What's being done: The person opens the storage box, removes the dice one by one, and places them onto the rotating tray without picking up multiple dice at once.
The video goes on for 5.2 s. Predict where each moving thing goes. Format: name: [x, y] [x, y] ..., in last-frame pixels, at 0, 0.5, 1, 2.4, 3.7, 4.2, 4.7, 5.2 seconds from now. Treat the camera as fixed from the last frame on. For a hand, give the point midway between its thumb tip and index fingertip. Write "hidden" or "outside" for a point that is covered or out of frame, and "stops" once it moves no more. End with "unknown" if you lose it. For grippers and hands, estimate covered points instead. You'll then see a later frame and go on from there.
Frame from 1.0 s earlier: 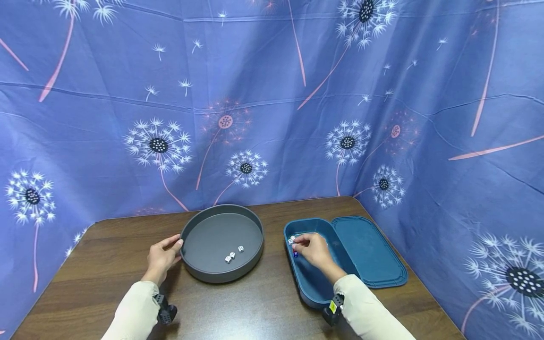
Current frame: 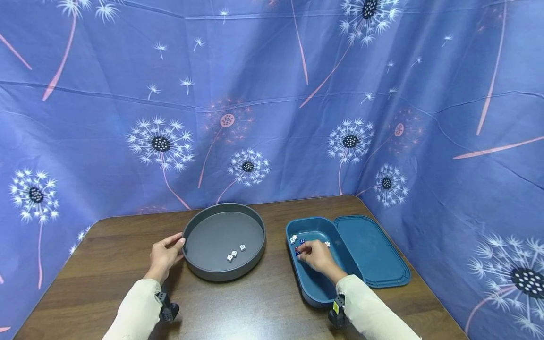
blue die with white pips: [298, 256] [299, 256] [300, 257] [281, 223] [239, 245] [238, 250] [239, 252] [241, 253]
right hand: [304, 258] [305, 259] [305, 262] [287, 226] [243, 248] [243, 254] [241, 248] [252, 234]

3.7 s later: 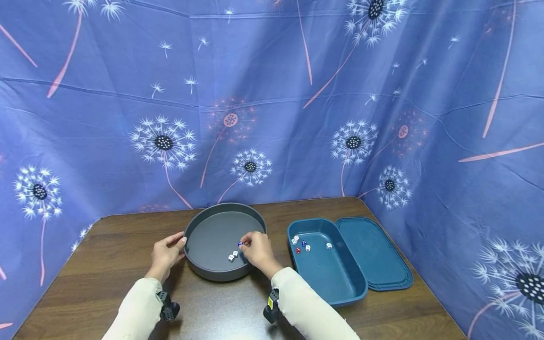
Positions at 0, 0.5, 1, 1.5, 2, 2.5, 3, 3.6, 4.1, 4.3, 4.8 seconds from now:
right hand: [244, 248] [245, 254] [243, 248] [254, 234] [288, 232] [309, 240] [315, 248] [314, 251] stops

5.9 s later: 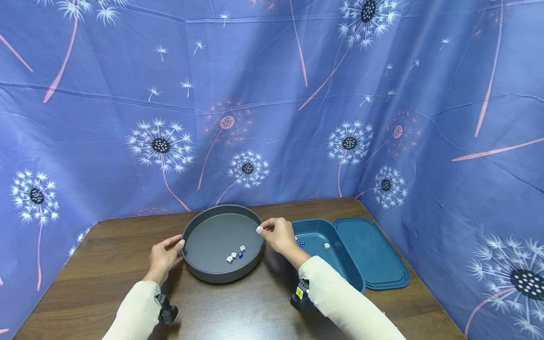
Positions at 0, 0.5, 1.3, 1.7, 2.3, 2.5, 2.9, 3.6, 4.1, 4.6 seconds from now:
white die: [259, 230] [230, 241] [222, 258] [222, 259] stops
right hand: [263, 232] [234, 243] [225, 261] [225, 261] [238, 244] [254, 237] [288, 232] [303, 249] [302, 255] [303, 257]

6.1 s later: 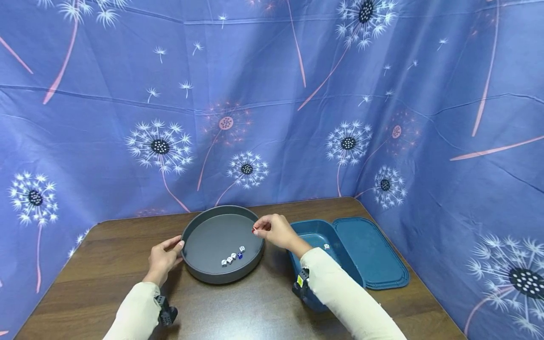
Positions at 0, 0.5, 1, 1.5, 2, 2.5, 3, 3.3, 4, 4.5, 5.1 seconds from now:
red die: [254, 230] [228, 238] [225, 249] [225, 253] stops
right hand: [258, 233] [232, 241] [228, 251] [228, 254] [229, 249] [241, 233] [275, 221] [298, 220] [307, 236] [307, 244] [306, 247]

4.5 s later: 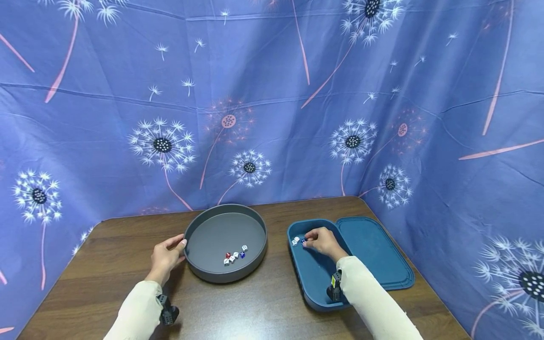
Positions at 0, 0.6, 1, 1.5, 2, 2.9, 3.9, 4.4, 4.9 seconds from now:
blue die with white pips: [304, 244] [304, 244] [304, 243] [306, 238] [287, 225] [237, 231] [237, 243] stops
right hand: [310, 244] [310, 246] [310, 246] [312, 241] [292, 228] [241, 234] [240, 245] [242, 238] [259, 228]

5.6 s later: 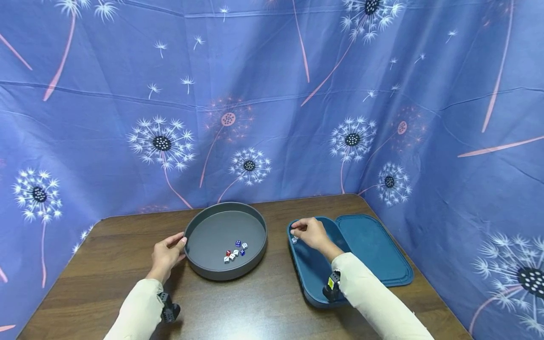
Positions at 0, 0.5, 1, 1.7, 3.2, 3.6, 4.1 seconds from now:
white die: [296, 238] [296, 238] [297, 237] [296, 238] [291, 226] [258, 229] [235, 237]
right hand: [296, 231] [306, 238] [303, 239] [302, 240] [297, 228] [264, 231] [241, 240]

